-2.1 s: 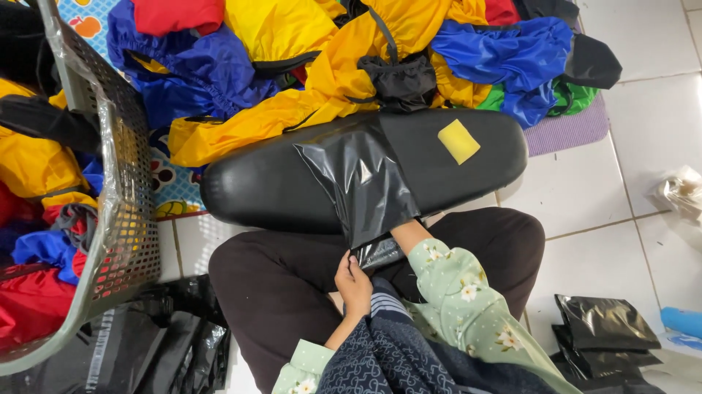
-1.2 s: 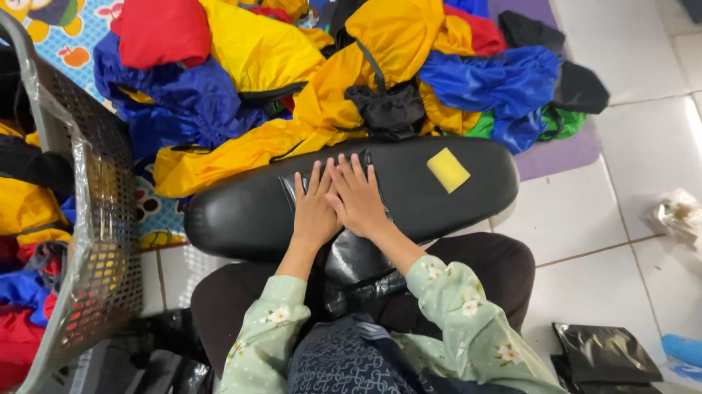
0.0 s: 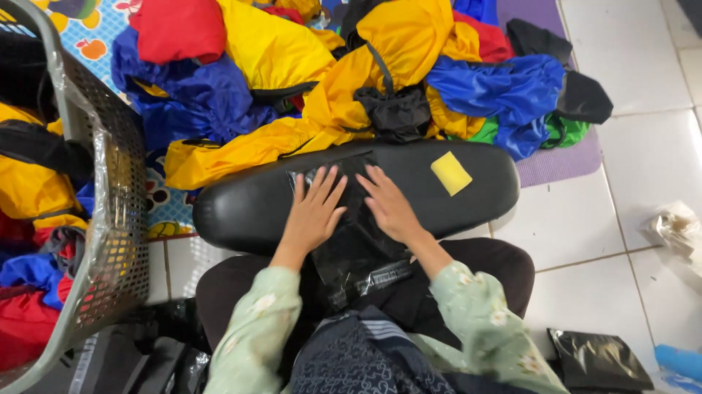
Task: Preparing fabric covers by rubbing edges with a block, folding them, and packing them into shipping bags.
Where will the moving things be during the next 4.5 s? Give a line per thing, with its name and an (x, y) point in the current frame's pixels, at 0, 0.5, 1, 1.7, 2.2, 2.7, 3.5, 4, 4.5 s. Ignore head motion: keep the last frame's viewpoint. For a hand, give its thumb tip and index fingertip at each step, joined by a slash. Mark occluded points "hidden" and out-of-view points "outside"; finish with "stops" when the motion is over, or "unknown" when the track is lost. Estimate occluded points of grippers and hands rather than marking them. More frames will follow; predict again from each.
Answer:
black plastic shipping bag: (349, 219) (349, 223) (340, 215) (340, 192) (342, 191) (344, 184) (334, 176) (337, 203) (350, 207)
left hand: (337, 208)/(344, 179) (315, 243)/(321, 237) (292, 233)/(301, 226) (296, 209)/(284, 203) (363, 215)/(362, 187) (350, 202)/(347, 175) (334, 187)/(306, 167) (323, 213)/(286, 199) (324, 218)/(320, 209)
right hand: (368, 201)/(359, 179) (394, 226)/(384, 211) (387, 221)/(379, 213) (377, 200)/(386, 209) (379, 200)/(381, 184) (349, 207)/(346, 177) (350, 179)/(344, 156) (365, 204)/(395, 164) (390, 211)/(382, 201)

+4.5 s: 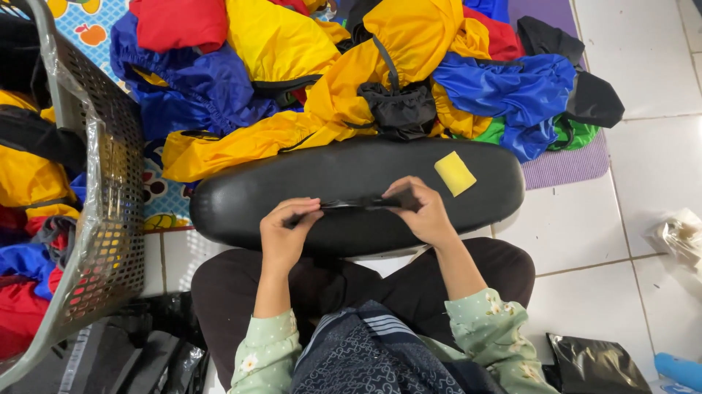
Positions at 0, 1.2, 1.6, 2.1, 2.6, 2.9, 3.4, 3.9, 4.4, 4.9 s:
black plastic shipping bag: (351, 204) (350, 202) (354, 202) (356, 187) (357, 187) (364, 196) (369, 250) (447, 290) (662, 347) (594, 365)
left hand: (323, 214)/(319, 204) (306, 207)/(293, 228) (372, 209)/(368, 180) (361, 197)/(362, 171) (358, 185)/(360, 162) (358, 211)/(350, 180) (360, 259)/(353, 244) (439, 305)/(424, 278) (389, 264)/(387, 245) (303, 258)/(298, 246)
right hand: (391, 209)/(383, 198) (390, 219)/(398, 227) (388, 212)/(400, 221) (359, 216)/(362, 184) (356, 224)/(358, 176) (364, 223)/(365, 193) (403, 277)/(407, 259) (466, 339)/(471, 311) (657, 352)/(658, 351) (597, 374)/outside

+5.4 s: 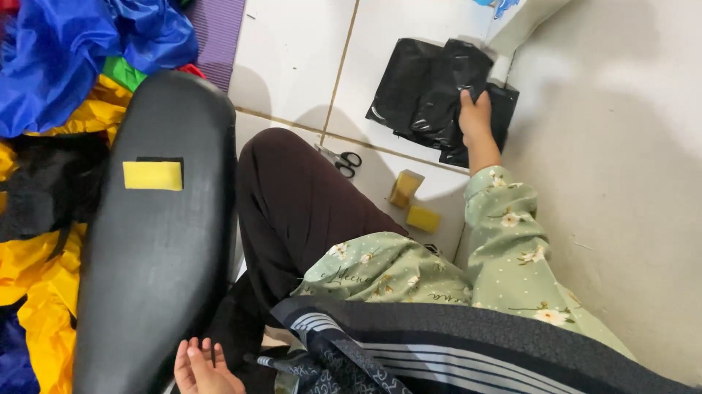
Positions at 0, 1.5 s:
left hand: (188, 350)/(184, 345) outside
right hand: (467, 90)/(471, 90) (447, 110)/(478, 71)

